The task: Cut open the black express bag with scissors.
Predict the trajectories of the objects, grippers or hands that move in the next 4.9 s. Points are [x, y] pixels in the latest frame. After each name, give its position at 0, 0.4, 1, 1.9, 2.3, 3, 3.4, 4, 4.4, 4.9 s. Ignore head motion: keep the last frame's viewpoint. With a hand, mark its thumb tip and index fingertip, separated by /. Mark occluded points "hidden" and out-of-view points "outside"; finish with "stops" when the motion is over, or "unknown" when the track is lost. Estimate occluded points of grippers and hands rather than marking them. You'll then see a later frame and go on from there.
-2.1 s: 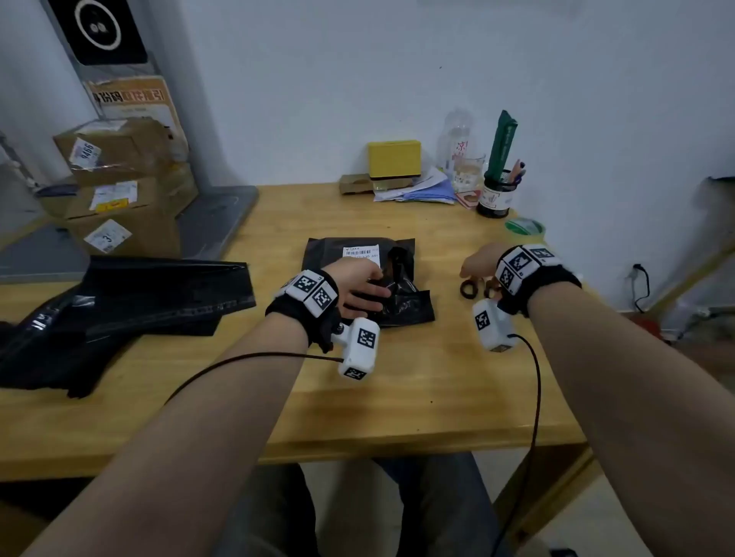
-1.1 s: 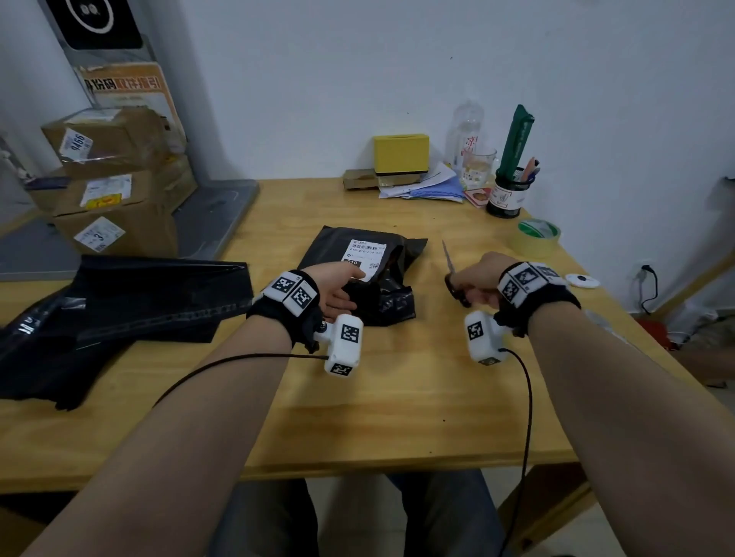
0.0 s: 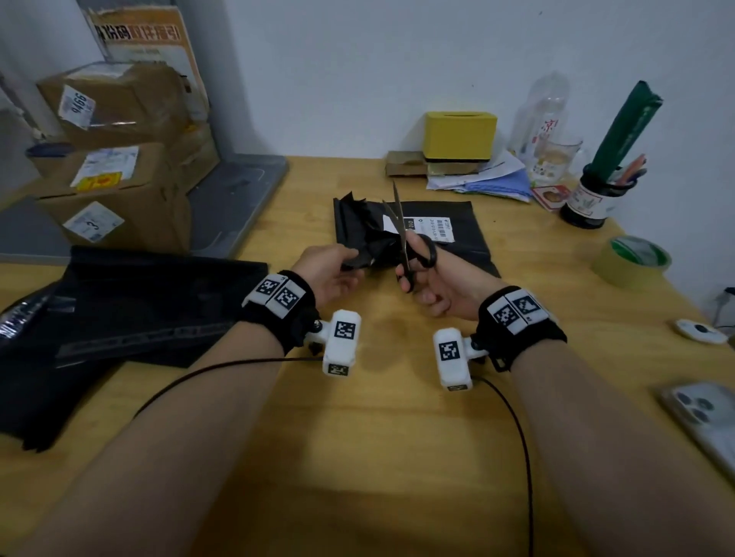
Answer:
black-handled scissors: [404, 238] [404, 290] [364, 291] [350, 279] [350, 283] [349, 277] [347, 274] [346, 273] stops
black express bag with white label: [418, 235] [406, 240] [399, 240] [391, 241] [390, 242] [391, 242] [390, 242] stops
left hand: [356, 257]/[352, 255] [326, 270]/[331, 261] [336, 278]/[344, 269] [345, 273]/[340, 263] stops
right hand: [404, 231]/[397, 275] [405, 283]/[403, 335] [365, 278]/[361, 333] [346, 264]/[347, 317] [345, 268]/[351, 313] [345, 259]/[347, 309] [343, 259]/[347, 307] [342, 259]/[344, 303] [343, 257]/[342, 298] [341, 256]/[341, 293]

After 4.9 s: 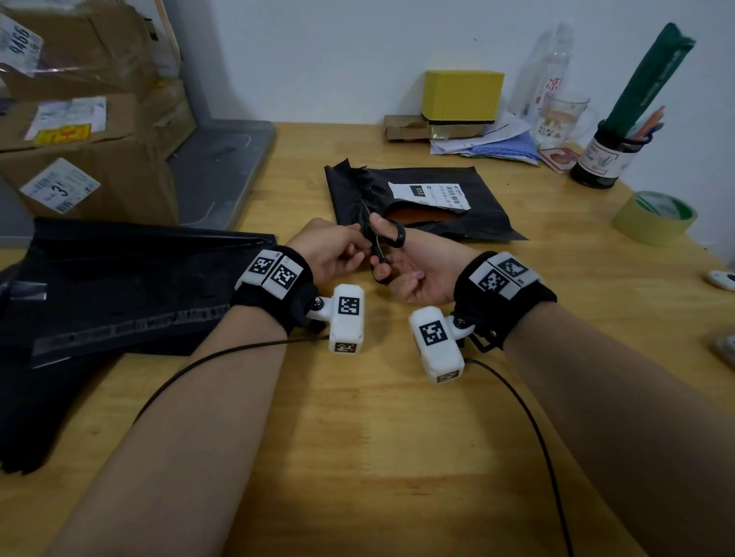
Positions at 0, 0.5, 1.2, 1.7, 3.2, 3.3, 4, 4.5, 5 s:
black-handled scissors: [373, 234] [371, 231] [370, 227] [366, 225] [456, 244] [460, 230] [460, 205] [455, 214] [456, 214]
black express bag with white label: [419, 203] [419, 203] [417, 202] [418, 202] [458, 239] [458, 239] [445, 221] [443, 221] [455, 218]
left hand: [367, 247]/[364, 232] [366, 248]/[365, 238] [364, 250]/[360, 242] [367, 255]/[367, 247] [408, 307]/[407, 296] [399, 304]/[401, 286] [377, 269]/[375, 258] [351, 248]/[343, 248] [352, 226]/[350, 232]
right hand: [371, 218]/[374, 261] [370, 210]/[358, 243] [365, 208]/[358, 240] [358, 206]/[357, 240] [458, 224]/[455, 283] [467, 210]/[457, 268] [470, 194]/[453, 241] [463, 202]/[448, 249] [461, 203]/[446, 248]

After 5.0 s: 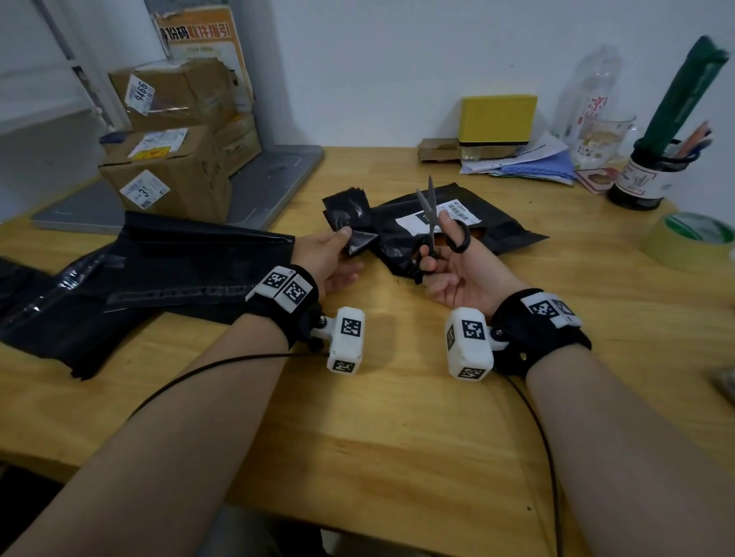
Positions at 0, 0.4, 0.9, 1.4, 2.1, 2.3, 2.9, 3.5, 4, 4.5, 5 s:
black-handled scissors: [433, 222] [433, 222] [430, 220] [415, 237] [394, 254] [389, 252] [375, 240] [368, 234] [367, 230] [363, 228] [361, 227]
black express bag with white label: [436, 226] [437, 226] [436, 226] [438, 224] [423, 226] [421, 226] [414, 218] [408, 213] [401, 209] [397, 207] [388, 204]
left hand: [349, 229]/[351, 236] [355, 241]/[345, 238] [357, 237]/[357, 238] [341, 236]/[338, 235] [336, 237]/[351, 230] [337, 236]/[352, 226] [341, 235]/[352, 227] stops
right hand: [438, 211]/[424, 252] [439, 212]/[423, 252] [435, 213]/[422, 254] [417, 226]/[415, 272] [391, 243]/[410, 286] [386, 240]/[407, 285] [370, 229]/[391, 269] [362, 225]/[384, 258] [366, 221]/[389, 254] [359, 221]/[384, 252] [353, 218]/[380, 247]

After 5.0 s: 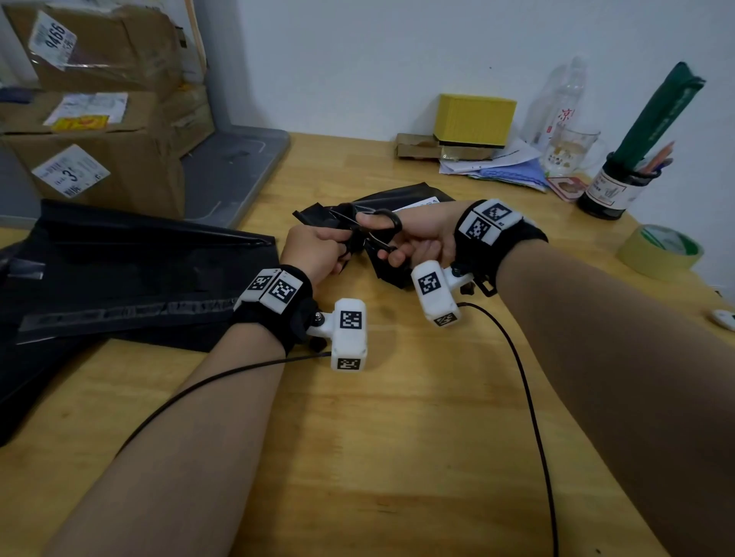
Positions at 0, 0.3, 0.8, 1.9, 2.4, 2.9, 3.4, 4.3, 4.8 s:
black-handled scissors: [365, 231] [363, 229] [360, 225] [349, 224] [345, 221] [341, 219] [336, 213] [337, 203] [402, 183]
black express bag with white label: [396, 207] [396, 204] [392, 200] [382, 202] [379, 199] [379, 197] [376, 192] [377, 207] [383, 221]
black plastic strip: hidden hidden hidden hidden hidden hidden hidden [327, 215] [349, 230]
left hand: [336, 245]/[349, 229] [336, 245]/[351, 232] [336, 249]/[350, 236] [325, 235]/[342, 223] [330, 238]/[345, 227] [337, 241]/[347, 233] [337, 239]/[344, 233] [347, 237]/[350, 232] [328, 241]/[328, 233]
right hand: [355, 221]/[388, 255] [352, 219]/[385, 257] [351, 211]/[380, 256] [339, 208]/[365, 245] [335, 203]/[358, 247] [332, 200]/[352, 250] [325, 195]/[349, 249] [330, 189]/[347, 239] [396, 179]/[398, 226]

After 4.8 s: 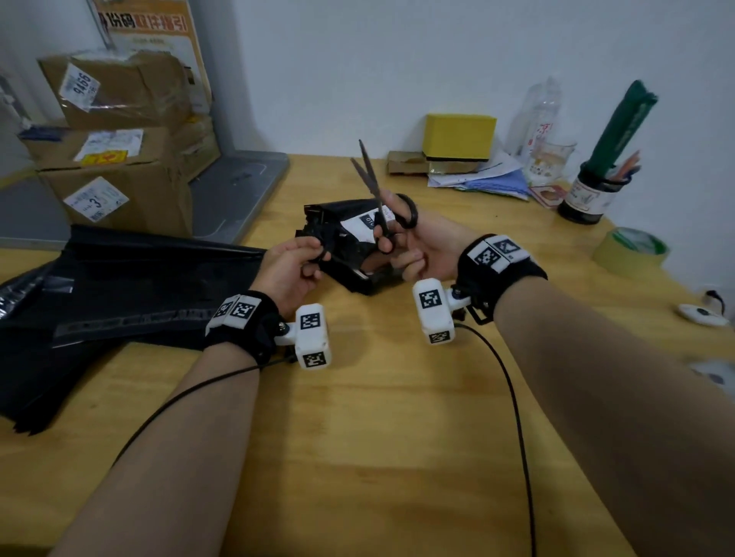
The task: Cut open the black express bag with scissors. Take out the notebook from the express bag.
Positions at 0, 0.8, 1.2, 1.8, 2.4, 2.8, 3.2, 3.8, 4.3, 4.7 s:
black-handled scissors: [380, 199] [471, 295] [468, 313] [468, 313] [456, 322] [493, 309] stops
black express bag with white label: [358, 235] [358, 235] [358, 235] [358, 235] [358, 235] [378, 235] [382, 236] [407, 242] [426, 274] [424, 276]
black plastic strip: [333, 241] [372, 262] [423, 266] [577, 258] [586, 281] stops
brown notebook: hidden [406, 264] [406, 264] [406, 264] [406, 264] [400, 259] [398, 257] [354, 276] [418, 318] [405, 316]
left hand: [320, 252]/[319, 245] [379, 269]/[378, 260] [431, 285]/[421, 275] [450, 277]/[448, 266] [335, 283]/[344, 262] [345, 275]/[358, 251] [342, 274]/[365, 255] [424, 269]/[458, 251] [392, 261]/[418, 245] [336, 286]/[355, 265]
right hand: [375, 196]/[379, 236] [477, 276]/[479, 301] [444, 253]/[453, 288] [564, 262]/[529, 278] [432, 262]/[425, 273] [468, 254]/[475, 258] [461, 257]/[460, 260] [473, 252]/[465, 258] [445, 287]/[440, 300] [446, 313]/[440, 325]

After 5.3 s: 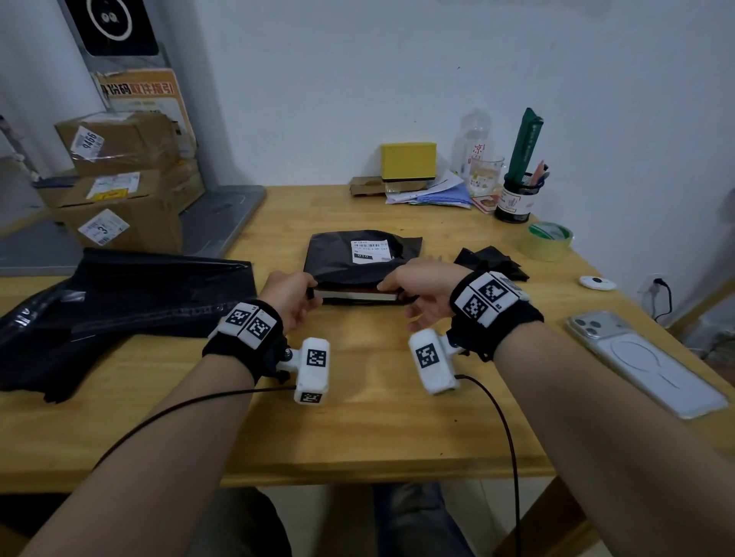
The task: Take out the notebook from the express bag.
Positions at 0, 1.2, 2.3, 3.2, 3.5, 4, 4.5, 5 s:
black express bag with white label: [361, 262] [363, 240] [352, 228] [328, 230] [335, 236] [348, 256] stops
brown notebook: [356, 294] [355, 262] [350, 262] [377, 251] [372, 258] [359, 218] [434, 193] [456, 211]
left hand: [311, 284]/[311, 283] [321, 256]/[310, 264] [307, 248]/[304, 252] [292, 244]/[289, 253] [286, 255]/[287, 254] [268, 251]/[275, 252] [330, 238]/[337, 236] [355, 223]/[362, 222]
right hand: [381, 288]/[389, 287] [375, 255]/[377, 256] [370, 246]/[371, 249] [430, 238]/[433, 249] [439, 241]/[439, 258] [433, 224]/[426, 241] [472, 208]/[458, 217] [461, 222]/[453, 232]

